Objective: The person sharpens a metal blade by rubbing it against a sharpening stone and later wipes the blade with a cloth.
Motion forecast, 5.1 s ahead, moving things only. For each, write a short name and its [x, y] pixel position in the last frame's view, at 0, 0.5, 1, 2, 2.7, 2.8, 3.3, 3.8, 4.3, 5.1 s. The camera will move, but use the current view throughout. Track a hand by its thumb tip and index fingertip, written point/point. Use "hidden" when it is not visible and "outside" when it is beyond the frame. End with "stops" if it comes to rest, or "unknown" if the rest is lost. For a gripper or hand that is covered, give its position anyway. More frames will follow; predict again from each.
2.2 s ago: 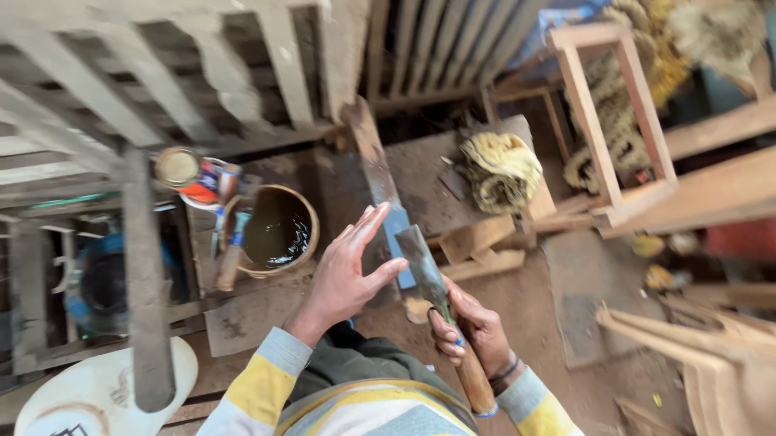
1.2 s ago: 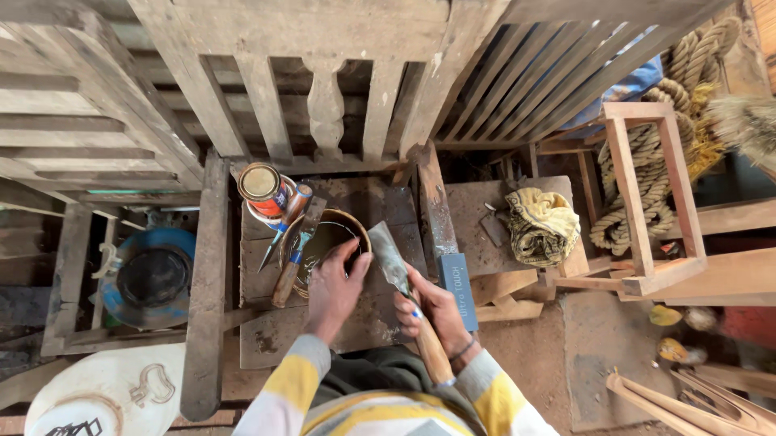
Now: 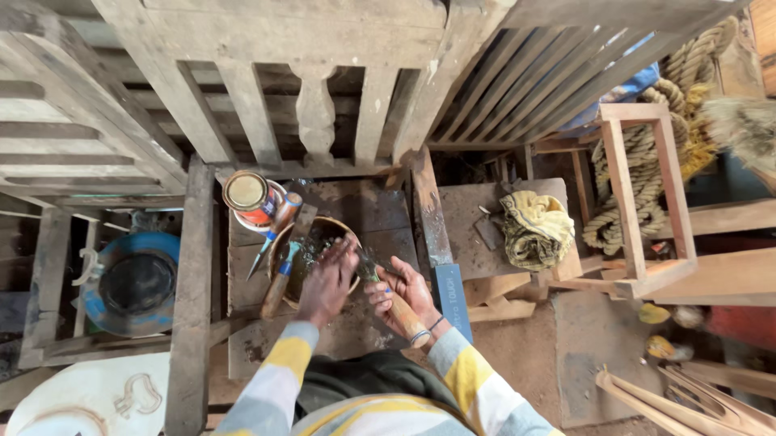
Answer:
wide chisel with wooden handle: [378, 285] [384, 292] [370, 292] [404, 315] [399, 313] [403, 315] [415, 324] [398, 326] [387, 332] [388, 331]
left hand: [350, 258]/[353, 242] [325, 248]/[328, 255] [357, 288]/[360, 259] [390, 272]/[396, 259] [391, 279]/[390, 233] [389, 276]/[390, 231] [383, 268]/[391, 244] [404, 308]/[409, 252] [408, 304]/[396, 217] [412, 295]/[405, 238]
right hand: [392, 260]/[380, 272] [381, 305]/[378, 268] [372, 303]/[369, 270] [391, 326]/[412, 275] [385, 322]/[410, 269] [387, 322]/[411, 271] [397, 329]/[419, 281] [390, 345]/[398, 287] [384, 355]/[379, 296] [387, 351]/[385, 293]

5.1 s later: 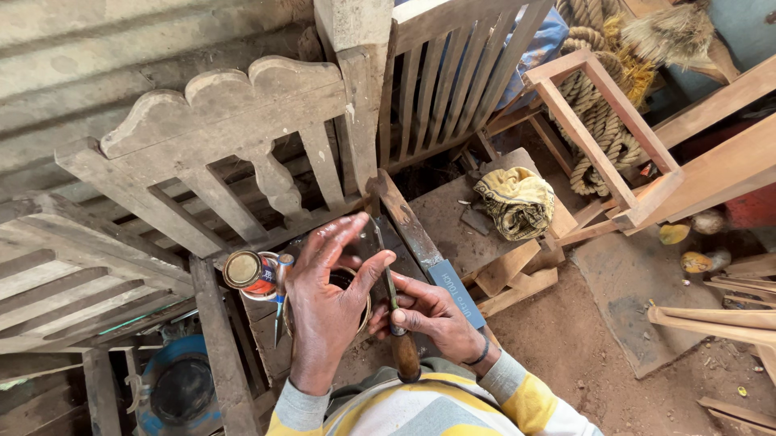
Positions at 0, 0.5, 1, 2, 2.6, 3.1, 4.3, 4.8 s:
wide chisel with wooden handle: [393, 300] [407, 288] [430, 189] [449, 166] [457, 194] [464, 224] [486, 206] [478, 216]
yellow patterned cloth: [515, 202] [515, 202] [515, 202] [587, 125] hidden hidden hidden hidden
left hand: [387, 256]/[363, 216] [399, 244]/[377, 208] [429, 206]/[437, 222] [443, 179]/[453, 204] [481, 215]/[497, 225] [466, 235]/[463, 257] [480, 243]/[461, 240] [478, 247]/[454, 250]
right hand: [398, 315]/[379, 274] [412, 300]/[398, 256] [459, 185]/[448, 175] [644, 159]/[629, 156] unknown

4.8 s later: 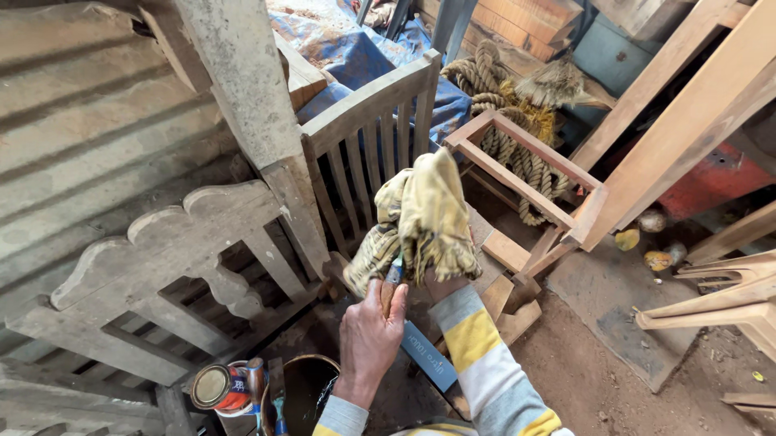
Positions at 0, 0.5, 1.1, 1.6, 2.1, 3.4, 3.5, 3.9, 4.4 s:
wide chisel with wooden handle: [398, 260] [402, 263] [390, 265] [382, 267] [350, 252] [382, 272] [386, 271] [358, 209] [393, 155]
yellow patterned cloth: hidden hidden hidden hidden hidden [399, 227] [411, 218] [370, 272] [400, 211]
left hand: [404, 287]/[388, 296] [404, 287]/[403, 312] [391, 297]/[393, 312] [388, 285]/[384, 297] [341, 281]/[367, 297] [389, 300]/[370, 281] [391, 303]/[371, 287] [318, 246]/[352, 232] [419, 263]/[357, 224]

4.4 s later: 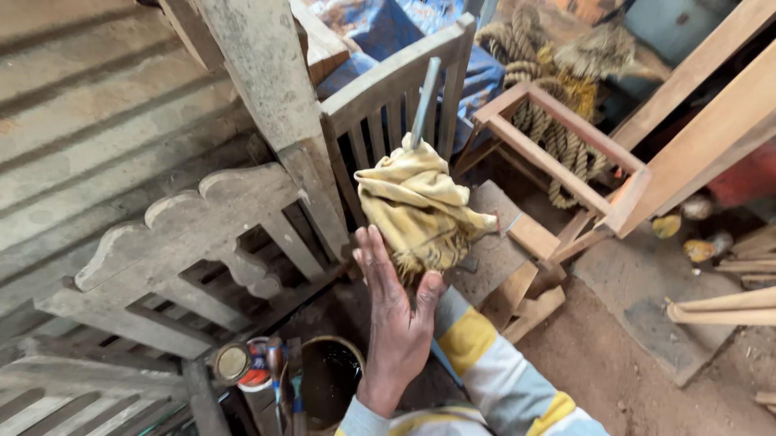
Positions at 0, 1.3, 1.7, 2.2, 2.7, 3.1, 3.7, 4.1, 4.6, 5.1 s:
wide chisel with wooden handle: [413, 148] [402, 189] [391, 198] [380, 222] [397, 205] [416, 192] [389, 227] [384, 230] [407, 204] [373, 235]
yellow patterned cloth: [418, 208] [377, 265] [383, 254] [376, 283] [395, 273] [412, 279] [387, 312] [381, 299] [402, 286] [390, 298]
left hand: [436, 273]/[371, 226] [301, 307]/[302, 250] [332, 267]/[346, 266] [328, 249]/[359, 250] [341, 253]/[373, 242] [405, 294]/[409, 258] [343, 250]/[363, 245] [308, 235]/[333, 236] [377, 274]/[375, 215] [366, 269]/[361, 286]
right hand: [432, 260]/[389, 221] [387, 242]/[384, 229] [357, 268]/[361, 241] [401, 265]/[352, 256] [419, 262]/[396, 236] [432, 235]/[396, 219] [426, 275]/[381, 250] [408, 275]/[370, 253] [392, 254]/[387, 240] [405, 286]/[372, 267]

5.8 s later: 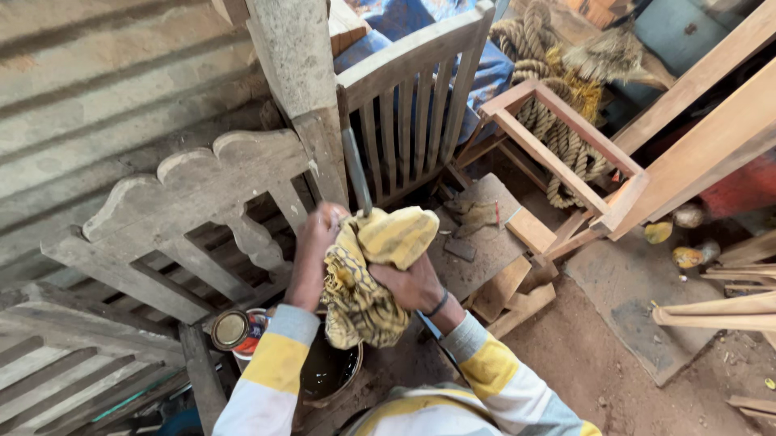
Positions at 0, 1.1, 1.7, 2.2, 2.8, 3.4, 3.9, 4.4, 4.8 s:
wide chisel with wooden handle: [367, 218] [394, 211] [416, 188] [454, 180] [416, 181] [419, 182] [417, 188] [410, 198] [382, 212]
yellow patterned cloth: [373, 269] [398, 275] [411, 246] [425, 240] [432, 208] [424, 209] [419, 218] [452, 221] [428, 227]
left hand: [340, 216]/[345, 225] [382, 280]/[383, 246] [348, 252]/[352, 265] [330, 284]/[317, 266] [441, 310]/[435, 307] [402, 280]/[405, 257] [356, 221]/[366, 216] [503, 303]/[495, 290] [389, 245]/[385, 245]
right hand: [369, 267]/[368, 235] [405, 233]/[388, 236] [419, 232]/[409, 216] [449, 216]/[435, 200] [437, 206]/[429, 183] [435, 192]/[418, 177] [437, 192]/[419, 178] [445, 196]/[421, 184] [449, 199]/[420, 191]

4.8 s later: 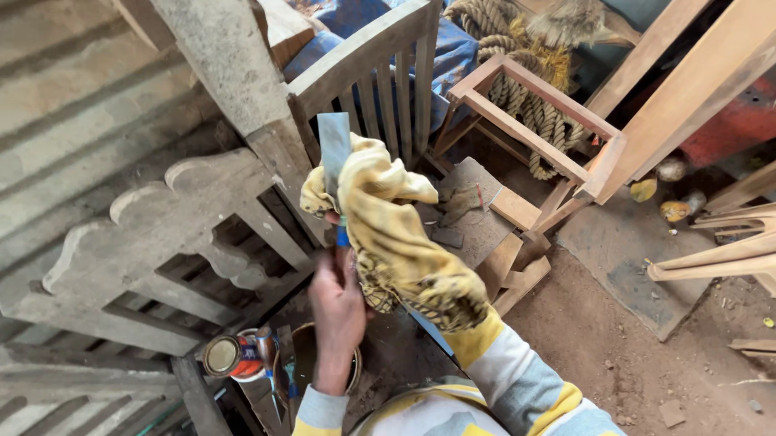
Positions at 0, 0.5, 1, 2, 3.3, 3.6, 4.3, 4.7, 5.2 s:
wide chisel with wooden handle: [342, 222] [285, 239] [353, 258] [325, 258] [345, 247] [350, 246] [349, 243] [366, 233] [423, 235]
yellow patterned cloth: [390, 230] [430, 193] [373, 213] [414, 199] [415, 208] [415, 215] [415, 211] [421, 213] [456, 211]
left hand: [352, 254]/[352, 253] [279, 269]/[305, 249] [357, 285]/[367, 269] [337, 277]/[311, 265] [332, 276]/[322, 255] [338, 276]/[331, 252] [340, 270]/[325, 250] [372, 255]/[352, 238] [421, 254]/[417, 246]
right hand: [407, 200]/[378, 195] [468, 164]/[433, 150] [370, 224]/[376, 185] [468, 150]/[421, 139] [437, 160]/[406, 158] [438, 163]/[413, 162] [421, 181]/[405, 176] [467, 174]/[426, 166] [489, 191]/[454, 174]

